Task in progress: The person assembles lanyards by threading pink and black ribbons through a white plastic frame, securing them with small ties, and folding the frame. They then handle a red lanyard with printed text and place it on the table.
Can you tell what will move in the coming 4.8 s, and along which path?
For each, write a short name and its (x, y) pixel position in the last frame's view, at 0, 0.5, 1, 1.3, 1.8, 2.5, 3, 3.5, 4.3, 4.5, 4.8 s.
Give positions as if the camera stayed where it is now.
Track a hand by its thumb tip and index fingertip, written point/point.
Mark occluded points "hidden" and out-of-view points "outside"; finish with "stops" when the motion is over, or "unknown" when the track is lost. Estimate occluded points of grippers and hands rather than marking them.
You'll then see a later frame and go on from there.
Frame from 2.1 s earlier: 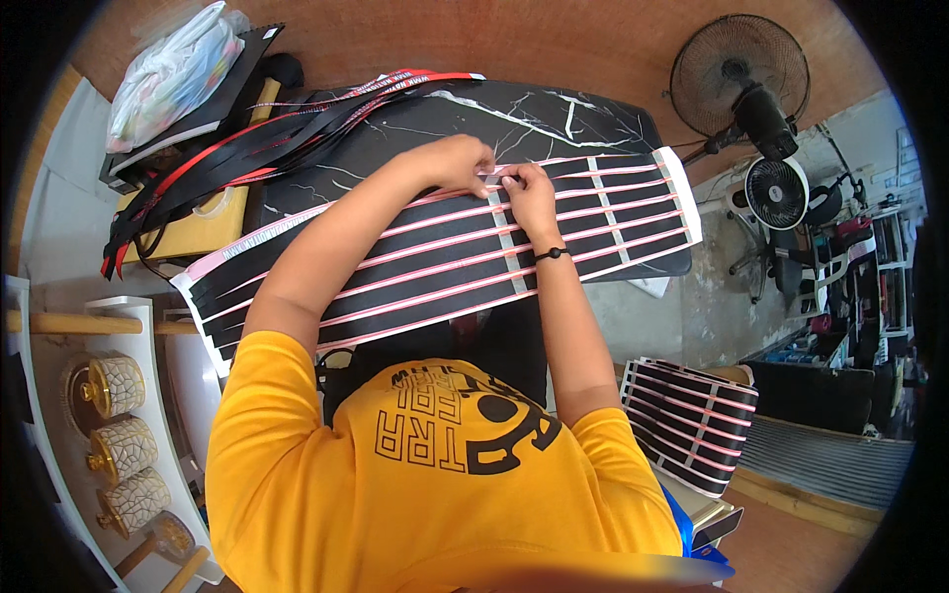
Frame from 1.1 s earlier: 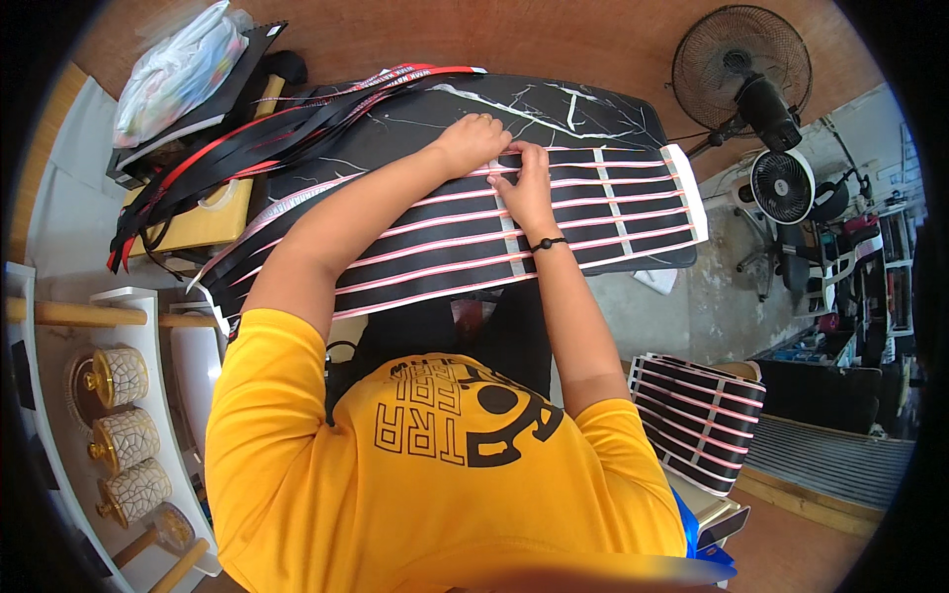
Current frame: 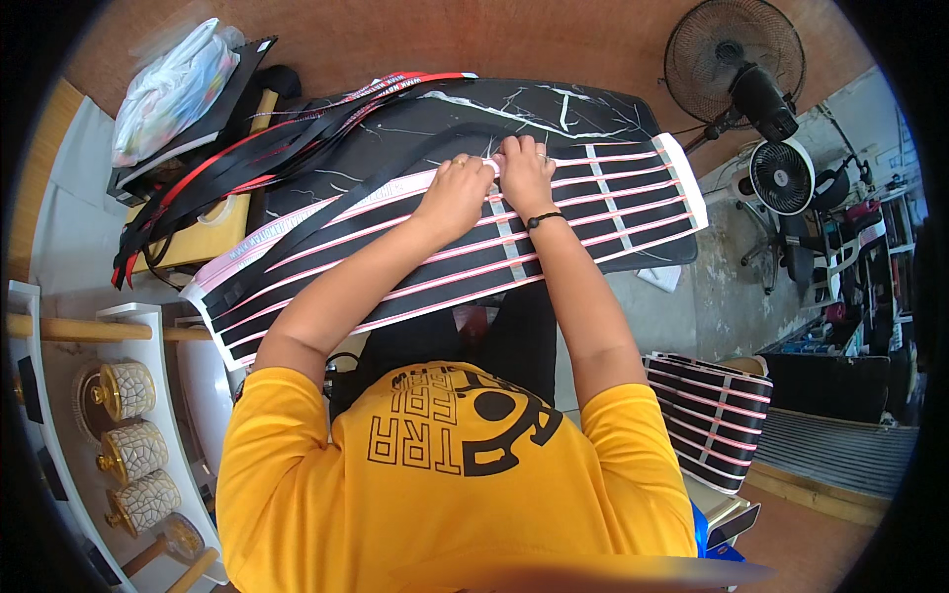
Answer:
striped strip of masking tape: (506, 231) (507, 231) (507, 230) (509, 233) (507, 226) (510, 240) (507, 245) (510, 273) (504, 291) (506, 303) (498, 324)
left hand: (481, 188)/(482, 183) (467, 226)/(466, 225) (475, 229)/(472, 228) (468, 265)/(468, 264) (472, 249)/(468, 248) (463, 284)/(464, 280) (462, 273)/(460, 272) (466, 318)/(463, 317) (459, 318)/(453, 316) (467, 343)/(462, 342) (462, 363)/(455, 361)
right hand: (496, 158)/(506, 150) (499, 154)/(509, 148) (489, 175)/(498, 148) (494, 168)/(502, 137) (507, 191)/(519, 197) (501, 182)/(521, 192) (497, 202)/(517, 215) (497, 198)/(515, 211) (507, 211)/(524, 228) (506, 204)/(523, 221) (501, 202)/(517, 218)

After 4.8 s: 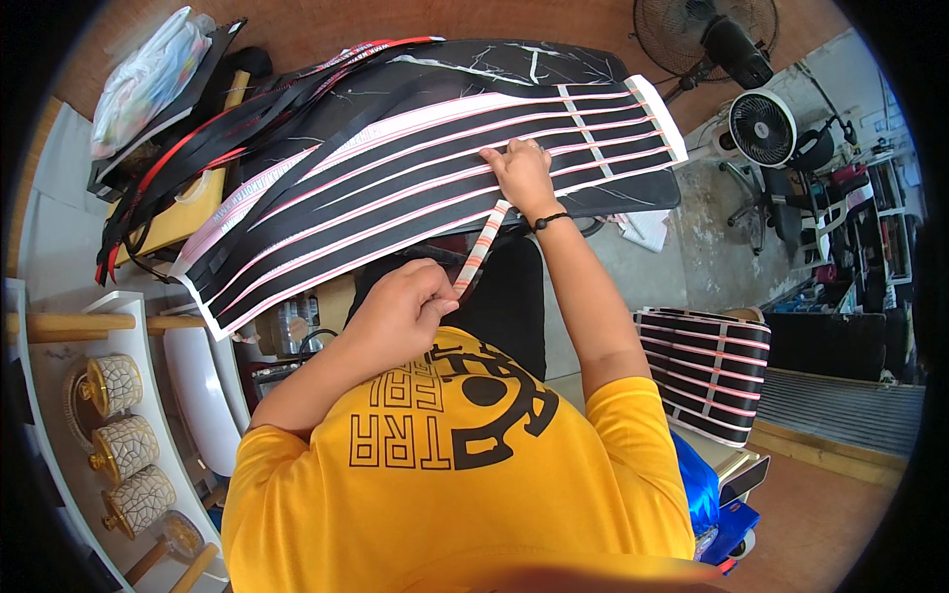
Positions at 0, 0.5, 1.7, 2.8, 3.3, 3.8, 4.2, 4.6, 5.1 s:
white and pink paper sheet with black ribbons: (420, 185) (415, 183) (403, 188) (380, 212) (383, 211) (377, 212) (379, 211) (393, 204) (403, 193)
striped strip of masking tape: (483, 245) (481, 264) (418, 270) stops
striped strip of masking tape: (586, 133) (586, 133) (586, 133) (586, 133) (525, 153) (523, 156) (526, 162) (524, 160) (512, 134)
left hand: (449, 306)/(441, 305) (446, 340)/(456, 327) (371, 238)/(360, 193) (486, 116)/(491, 107) (486, 116)/(493, 108) (488, 115)/(494, 108) (492, 113)/(492, 103) (500, 101)/(496, 101) (499, 106)/(497, 106)
right hand: (480, 152)/(498, 170) (486, 145)/(498, 164) (542, 156)/(546, 140) (518, 112)/(513, 100) (523, 114)/(520, 101) (520, 114)/(522, 102) (500, 121)/(519, 106) (503, 114)/(512, 109) (499, 115)/(508, 111)

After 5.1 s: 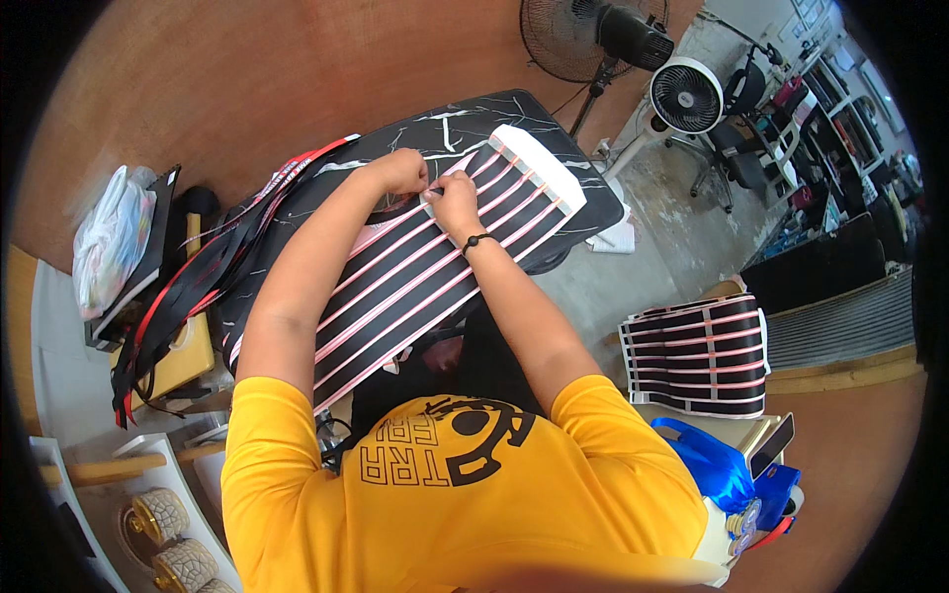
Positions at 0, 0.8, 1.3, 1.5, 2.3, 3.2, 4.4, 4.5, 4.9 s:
striped strip of masking tape: (437, 215) (436, 219) (437, 213) (442, 221) (449, 229) (462, 241) (463, 251) (465, 252) (468, 258)
left hand: (421, 189)/(420, 189) (425, 197)/(425, 187) (426, 176)/(421, 171) (419, 203)/(421, 185) (408, 191)/(419, 176) (418, 218)/(420, 218) (418, 257)/(415, 256) (419, 254)/(415, 252) (441, 304)/(441, 303)
right hand: (425, 196)/(432, 189) (430, 198)/(434, 189) (435, 193)/(435, 188) (441, 190)/(438, 185) (449, 190)/(455, 162) (439, 192)/(450, 188) (447, 198)/(459, 213) (447, 204)/(461, 220) (442, 209)/(464, 211)

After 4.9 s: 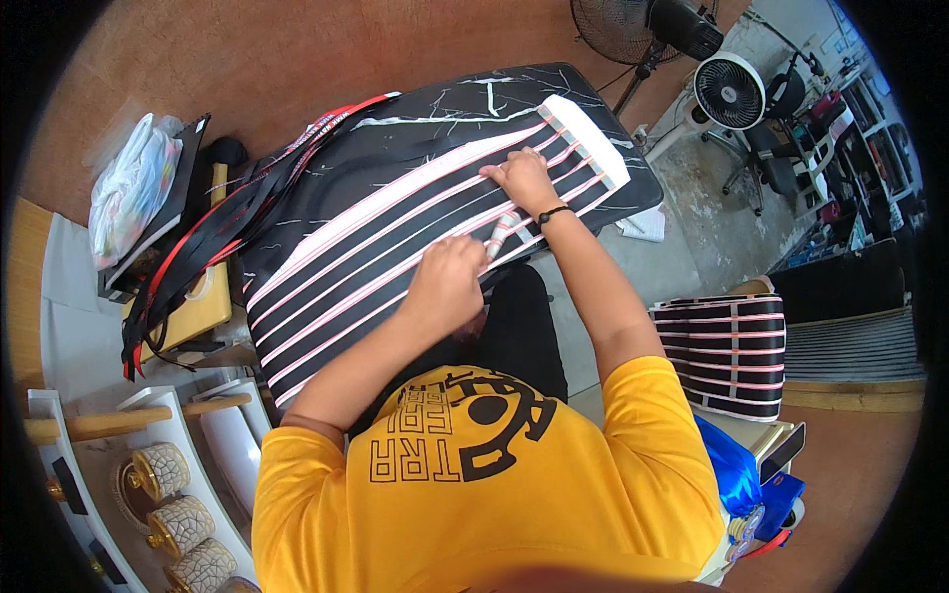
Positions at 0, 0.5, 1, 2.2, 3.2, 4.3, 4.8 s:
white and pink paper sheet with black ribbons: (391, 255) (391, 254) (392, 254) (388, 257) (390, 236) (382, 232) (378, 267)
striped strip of masking tape: (507, 222) (507, 223) (511, 261) (549, 369) (336, 521) (432, 569) hidden
left hand: (477, 266)/(477, 265) (468, 250)/(464, 250) (479, 306)/(475, 305) (516, 378)/(518, 375) (342, 539)/(339, 537) (440, 566)/(445, 569) (339, 481)/(350, 501)
right hand: (481, 172)/(502, 178) (494, 182)/(512, 197) (498, 173)/(514, 192) (508, 188)/(530, 199) (540, 164)/(555, 179) (539, 158)/(555, 164) (565, 163)/(564, 181)

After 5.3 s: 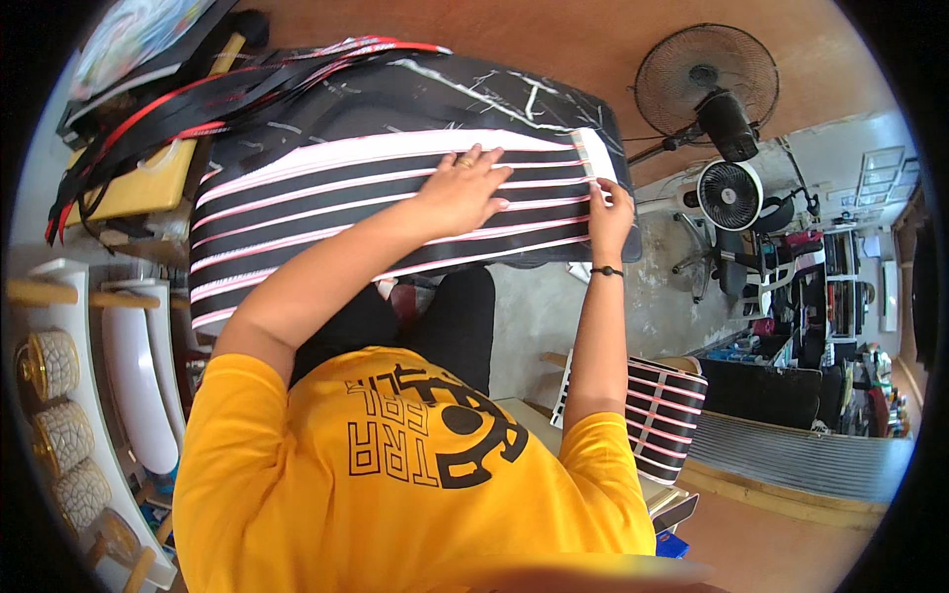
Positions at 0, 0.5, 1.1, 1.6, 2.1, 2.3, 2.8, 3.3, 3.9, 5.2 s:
white and pink paper sheet with black ribbons: (378, 205) (388, 204) (399, 206) (405, 208) (409, 204) stops
long black ribbon: (334, 119) (334, 119) (334, 119) (334, 119) (385, 102) stops
left hand: (503, 205)/(505, 172) (554, 160)/(558, 141) (562, 144)/(575, 127) (561, 131)/(574, 117) (568, 146)/(575, 129) (570, 144)/(578, 129) (567, 141)/(585, 127) (566, 144)/(578, 125) (569, 144)/(576, 124) (560, 141)/(576, 131)
right hand: (594, 188)/(599, 182) (576, 143)/(586, 140) (567, 153)/(574, 152) (560, 152)/(568, 154) (559, 146)/(569, 153) (558, 143)/(567, 154) (562, 147)/(566, 152) stops

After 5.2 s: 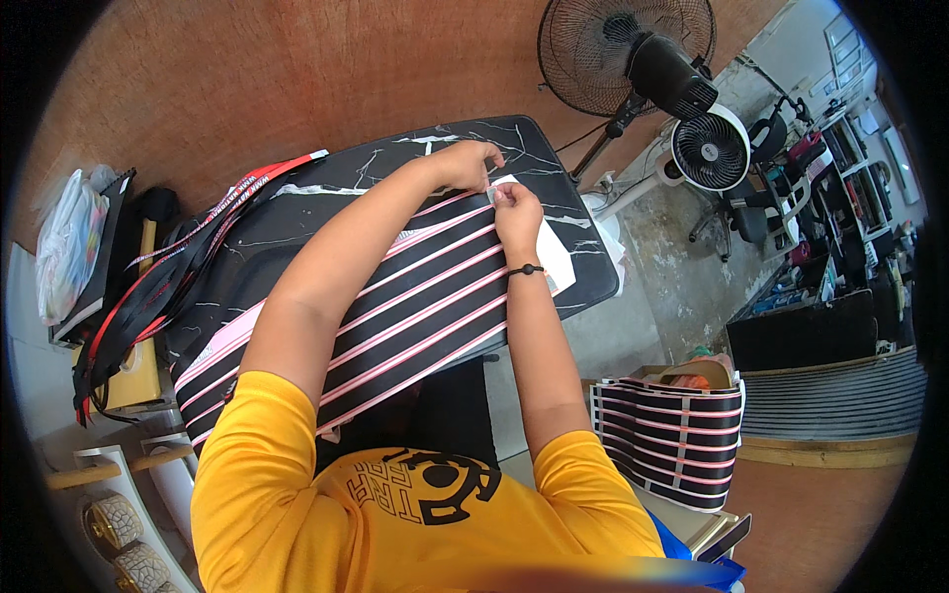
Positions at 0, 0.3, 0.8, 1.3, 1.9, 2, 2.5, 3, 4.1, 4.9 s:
left hand: (481, 190)/(498, 168) (488, 188)/(514, 170) (490, 190)/(519, 168) (485, 186)/(499, 163) (496, 190)/(522, 165) (497, 192)/(525, 163) (491, 186)/(498, 163) (488, 173)/(487, 172) (480, 185)/(474, 172) (482, 181)/(477, 164)
right hand: (497, 194)/(500, 189) (494, 192)/(496, 191) (494, 189)/(496, 191) (487, 195)/(495, 192) (497, 193)/(501, 192) (496, 193)/(499, 193) (495, 194)/(496, 192) (502, 189)/(501, 184) (489, 192)/(493, 185) (518, 182)/(520, 184)

